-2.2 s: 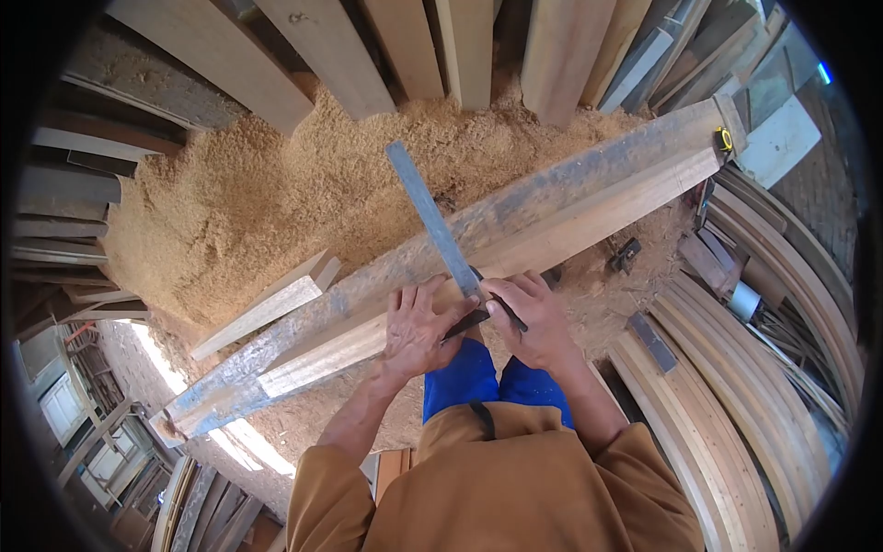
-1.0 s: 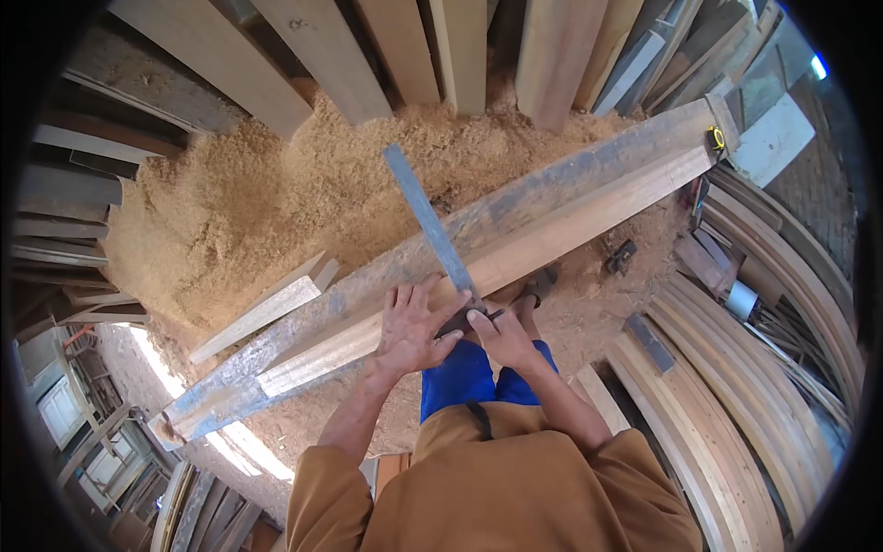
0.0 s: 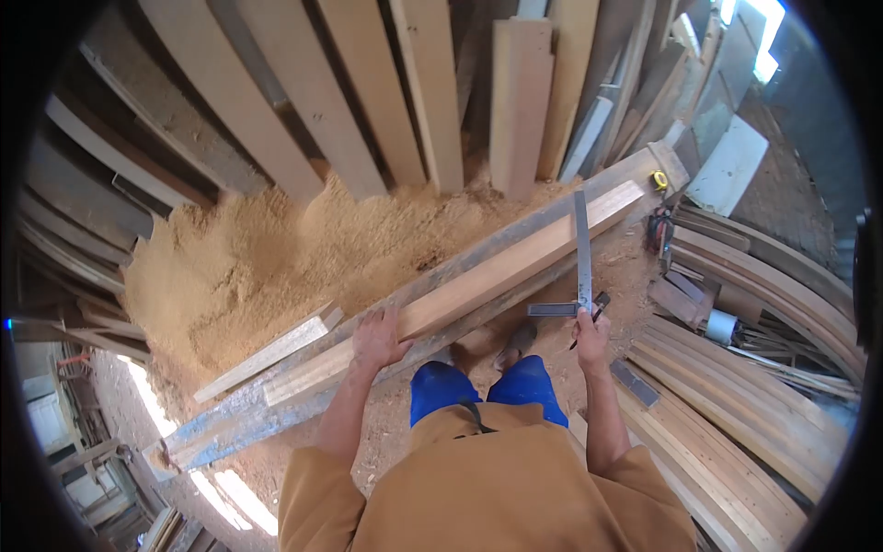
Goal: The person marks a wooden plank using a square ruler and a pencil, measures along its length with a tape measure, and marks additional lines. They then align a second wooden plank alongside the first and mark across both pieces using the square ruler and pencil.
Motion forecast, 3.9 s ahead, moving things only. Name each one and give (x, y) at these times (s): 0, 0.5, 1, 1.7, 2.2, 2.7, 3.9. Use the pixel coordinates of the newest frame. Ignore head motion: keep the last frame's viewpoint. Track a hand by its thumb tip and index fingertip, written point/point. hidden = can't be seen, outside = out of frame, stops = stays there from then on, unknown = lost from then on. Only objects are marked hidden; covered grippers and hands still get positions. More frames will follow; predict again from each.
metal try square: (584, 269) (681, 206) (640, 172) (627, 152) stops
black pencil: (588, 326) (692, 243) hidden hidden (319, 304) (316, 290) (529, 177)
long tan wooden plank: (455, 298) (483, 288) (475, 317) (445, 334) (465, 346) stops
long pale wooden plank: (272, 353) (272, 353) (272, 353) (272, 353) (261, 358) (261, 353) (340, 291)
left hand: (409, 343)/(392, 313) (423, 345)/(408, 317) (489, 308)/(474, 283) (494, 289)/(468, 270) (295, 361)/(295, 354) (253, 370)/(262, 365) (255, 321)/(260, 301)
right hand: (581, 306)/(571, 314) (689, 237)/(687, 234) (649, 195)/(650, 201) (494, 210)/(503, 206) (316, 331)/(322, 300) (309, 312)/(317, 298) (514, 206)/(505, 177)

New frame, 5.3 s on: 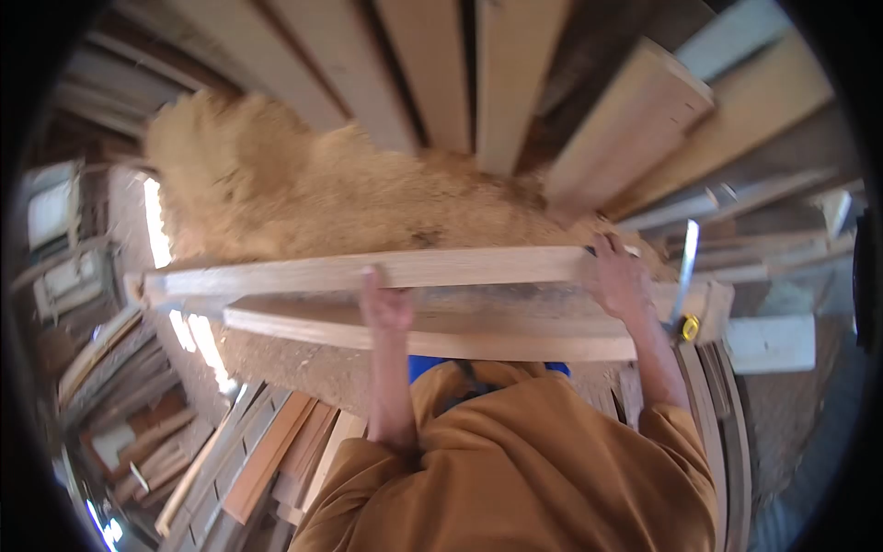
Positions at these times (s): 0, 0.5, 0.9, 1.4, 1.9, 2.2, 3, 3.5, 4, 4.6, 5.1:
black pencil: (592, 251) (534, 280) (528, 284) (529, 262) (536, 246) (532, 280) (526, 286) (518, 293) (522, 277) (521, 253) (520, 253)
long tan wooden plank: (435, 335) (435, 335) (416, 299) (424, 252) (422, 243) (417, 291) (404, 310) (428, 320) (430, 311) (425, 294) (422, 316)
long pale wooden plank: (393, 270) (316, 315) (329, 319) (324, 303) (324, 280) (325, 301) (325, 314) (351, 330) (363, 322) (364, 303) (369, 305)
left hand: (368, 270)/(377, 257) (374, 282)/(381, 279) (406, 365)/(380, 334) (403, 330)/(405, 301) (408, 327)/(407, 292) (399, 361)/(396, 350) (399, 376)/(398, 361) (397, 372)/(402, 356) (398, 350)/(401, 332) (403, 332)/(404, 303) (395, 347)/(398, 329)
right hand: (589, 284)/(599, 240) (541, 314)/(542, 269) (538, 307)/(537, 273) (538, 294)/(539, 259) (547, 284)/(548, 249) (542, 301)/(539, 273) (534, 301)/(528, 274) (529, 304)/(527, 285) (534, 292)/(531, 275) (543, 287)/(542, 274) (543, 286)/(539, 268)

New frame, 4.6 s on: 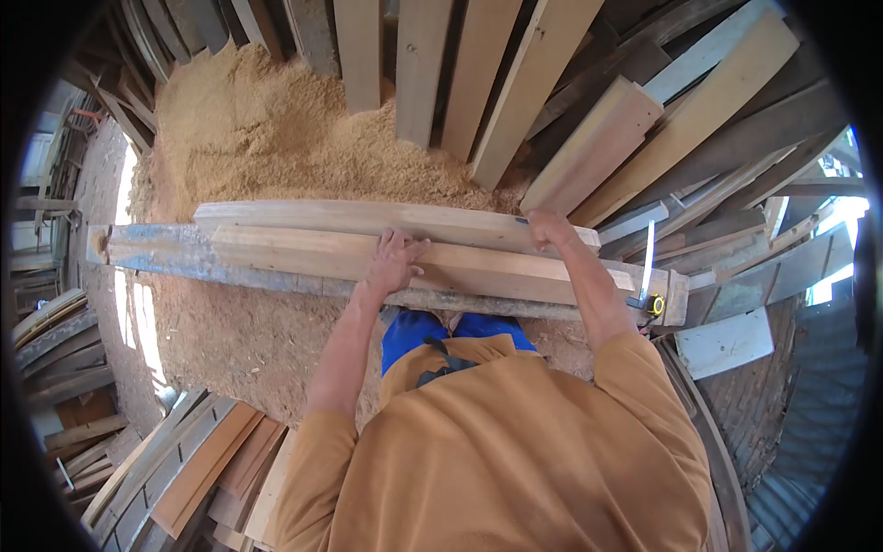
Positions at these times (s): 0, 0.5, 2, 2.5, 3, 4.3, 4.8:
black pencil: (523, 219) (522, 221) outside (588, 305) (553, 347) (601, 264) (599, 263)
long tan wooden plank: (425, 265) (422, 282) (447, 284) stops
long pale wooden plank: (403, 221) (403, 228) (403, 229) (415, 229) (422, 228) (436, 238) (432, 239)
left hand: (419, 274)/(426, 242) (407, 292)/(415, 270) (383, 243)/(381, 211) (380, 245)/(384, 207) (378, 240)/(383, 203) (366, 246)/(381, 226) (369, 245)/(383, 225)
right hand: (541, 249)/(540, 239) (541, 249)/(536, 235) outside (605, 279)/(583, 258) (564, 324)/(558, 324) (589, 252)/(592, 266) (589, 252)/(590, 264)

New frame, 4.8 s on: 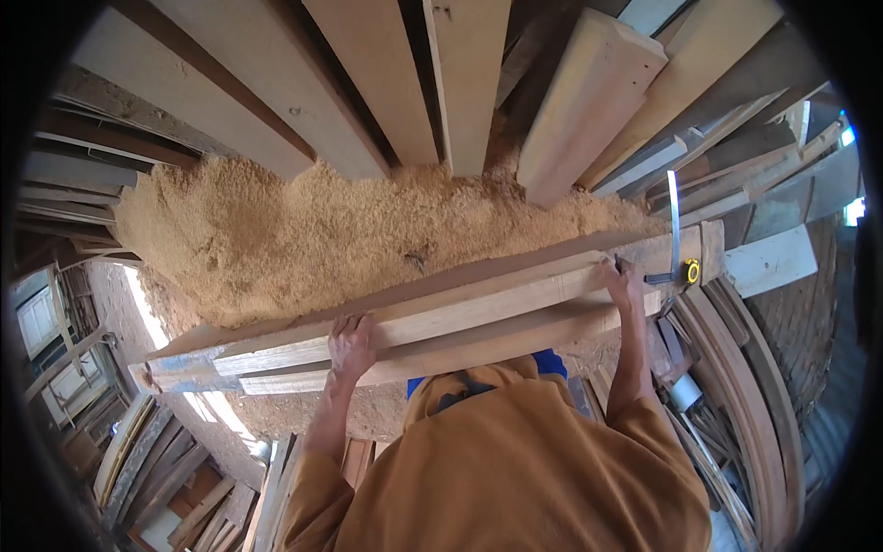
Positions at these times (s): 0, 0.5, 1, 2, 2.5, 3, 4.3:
black pencil: (618, 266) (641, 277) (642, 368) (624, 337) (620, 331) stops
long tan wooden plank: (448, 355) (448, 355) (448, 355) (448, 355) (448, 355) (467, 332) (460, 342)
long pale wooden plank: (425, 316) (426, 339) (416, 419) (455, 388) (459, 380) (453, 364) (452, 364)
left hand: (367, 341)/(371, 318) (369, 365)/(363, 333) (365, 431)/(364, 411) (407, 404)/(414, 391) (414, 395)/(411, 377) (440, 352)/(422, 319) (444, 366)/(427, 334)
right hand: (604, 259)/(608, 266) (632, 266)/(636, 274) (635, 364)/(642, 362) (618, 336)/(634, 335) (614, 330)/(632, 330) (613, 325)/(634, 323) (614, 325)/(639, 326)

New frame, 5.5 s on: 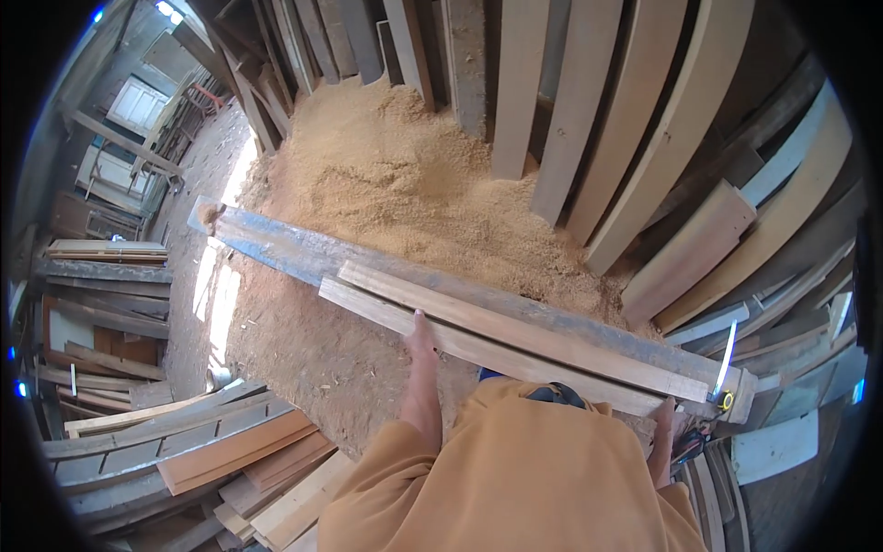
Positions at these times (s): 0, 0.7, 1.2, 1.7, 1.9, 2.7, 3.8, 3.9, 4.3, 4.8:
black pencil: hidden hidden hidden hidden hidden (696, 421) (713, 359) (711, 356) (705, 354) (701, 351)
long pale wooden plank: (483, 353) (480, 351) (481, 352) (480, 353) (480, 352) (474, 356) (556, 298) stops
left hand: (418, 311)/(413, 314) (419, 311)/(415, 313) (418, 312)/(413, 314) (420, 312)/(414, 315) (419, 312)/(413, 314) (397, 315)/(400, 314) (427, 237)/(425, 242) (433, 235)/(431, 241) (448, 236)/(443, 247) (447, 249)/(441, 261)
right hand: (669, 393)/(670, 404) (668, 396)/(666, 405) (667, 396)/(662, 404) (669, 394)/(662, 403) (668, 395)/(660, 400) (686, 409)/(684, 414) (710, 346)/(715, 366) (705, 343)/(710, 363) (697, 339)/(703, 361) (694, 336)/(700, 361)

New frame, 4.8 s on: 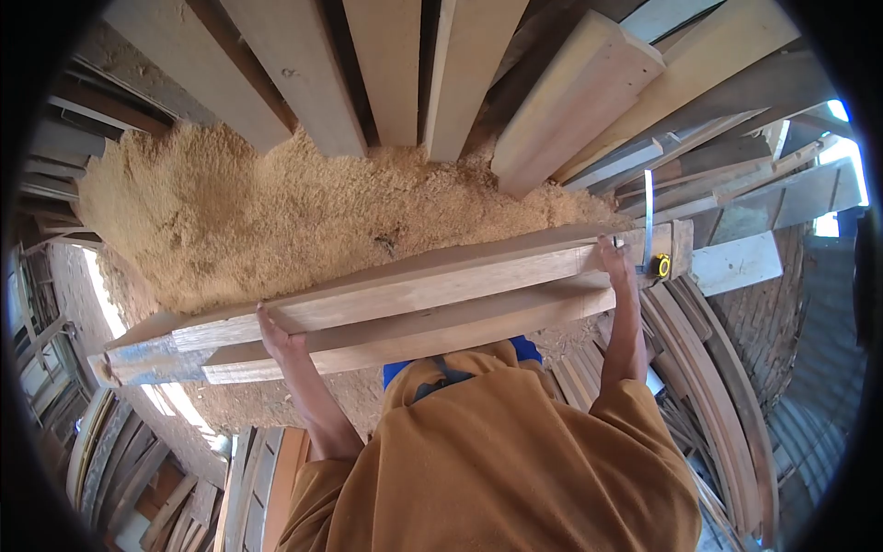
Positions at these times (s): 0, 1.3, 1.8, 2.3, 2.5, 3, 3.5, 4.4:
black pencil: (614, 243) (629, 288) (629, 311) (629, 303) (624, 287) (631, 293) (627, 291) (629, 286)
long tan wooden plank: (421, 335) (442, 331) (448, 335) (444, 334) (441, 323) (443, 333) (421, 329) (430, 321)
long pale wooden plank: (397, 291) (426, 283) (428, 278) (432, 276) (429, 281) (440, 302) (424, 315) (433, 308)
left hand: (258, 303)/(266, 302) (394, 310)/(387, 273) (391, 307)/(384, 266) (393, 308)/(384, 272) (398, 312)/(386, 274) (425, 334)/(412, 286) (400, 365)/(394, 308) (365, 365)/(367, 320)
right hand: (600, 233)/(616, 248) (617, 282)/(629, 283) (618, 301)/(619, 301) (619, 293)/(622, 292) (614, 278)/(623, 278) (628, 285)/(633, 282) (617, 281)/(617, 278) (618, 277)/(618, 276)

